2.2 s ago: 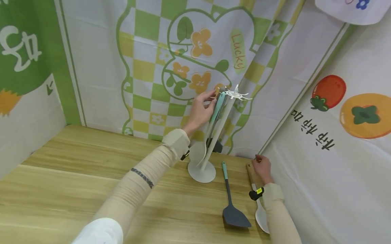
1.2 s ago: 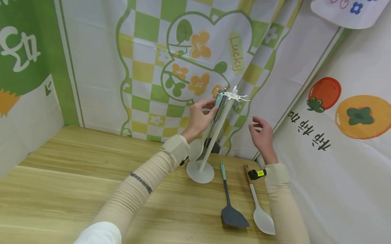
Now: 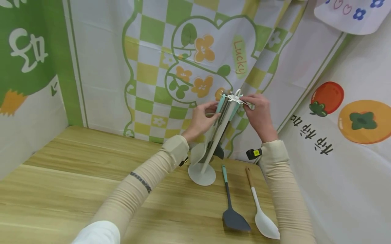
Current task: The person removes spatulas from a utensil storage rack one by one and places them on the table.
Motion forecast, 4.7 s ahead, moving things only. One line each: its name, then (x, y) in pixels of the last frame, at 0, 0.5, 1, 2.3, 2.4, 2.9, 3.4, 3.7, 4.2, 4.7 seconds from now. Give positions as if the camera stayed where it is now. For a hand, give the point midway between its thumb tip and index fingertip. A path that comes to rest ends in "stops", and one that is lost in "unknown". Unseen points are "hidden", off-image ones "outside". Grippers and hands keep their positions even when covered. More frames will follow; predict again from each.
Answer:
white spatula with mint handle: (208, 133) (208, 133) (207, 132) (195, 133) (192, 135) (180, 147) (177, 157) (174, 162) (174, 170) (173, 178)
left hand: (214, 109) (214, 108) (214, 108) (201, 102) (199, 104) (187, 113) (183, 122) (181, 127) (179, 135) (178, 145)

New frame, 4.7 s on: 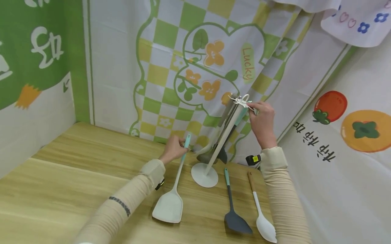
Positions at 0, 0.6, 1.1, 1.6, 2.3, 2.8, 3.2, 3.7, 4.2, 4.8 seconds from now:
left hand: (183, 146) (184, 151) (183, 150) (181, 151) (178, 152) (176, 154) (174, 156) stops

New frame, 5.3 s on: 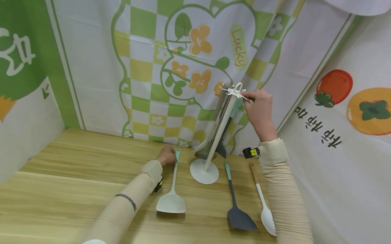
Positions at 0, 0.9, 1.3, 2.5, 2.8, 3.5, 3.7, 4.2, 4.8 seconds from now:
beige spatula with gray handle: (214, 125) (214, 125) (214, 125) (214, 125) (214, 125) (214, 125) (214, 125) (209, 129) (206, 132)
left hand: (170, 156) (171, 152) (174, 149) (180, 141) (186, 133) (205, 114) (208, 110) (214, 103) (215, 102)

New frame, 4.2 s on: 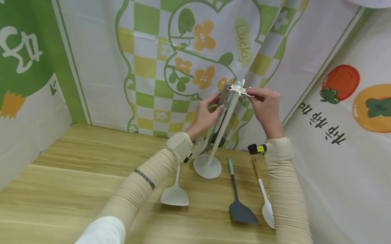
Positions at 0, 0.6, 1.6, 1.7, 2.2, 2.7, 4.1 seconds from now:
beige spatula with gray handle: (211, 126) (208, 129) (199, 132) (196, 134) (183, 137) (174, 142) (166, 145)
left hand: (217, 100) (218, 99) (206, 97) (204, 99) (193, 100) (185, 103) (178, 106)

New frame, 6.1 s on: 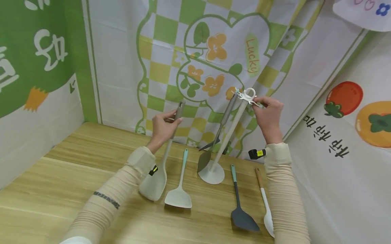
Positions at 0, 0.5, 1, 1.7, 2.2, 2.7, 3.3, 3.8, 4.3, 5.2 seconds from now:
beige spatula with gray handle: (166, 153) (160, 153) (161, 153) (159, 154) (157, 157) (157, 159) (157, 162) stops
left hand: (175, 114) (171, 116) (169, 117) (167, 122) (165, 129) (163, 133) (163, 138) (161, 145) (157, 146) (156, 146)

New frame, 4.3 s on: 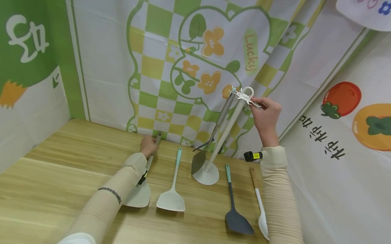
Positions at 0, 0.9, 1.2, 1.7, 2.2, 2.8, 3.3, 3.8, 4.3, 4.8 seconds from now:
beige spatula with gray handle: (147, 170) (149, 169) (149, 168) (153, 161) stops
dark taupe spatula: (213, 135) (213, 135) (213, 135) (213, 135) (213, 135) (214, 135) (212, 138) (211, 139) (205, 141) (201, 141)
left hand: (150, 146) (149, 146) (148, 148) (162, 135) (194, 122) (215, 115) (219, 115) (220, 111) (218, 111) (215, 109)

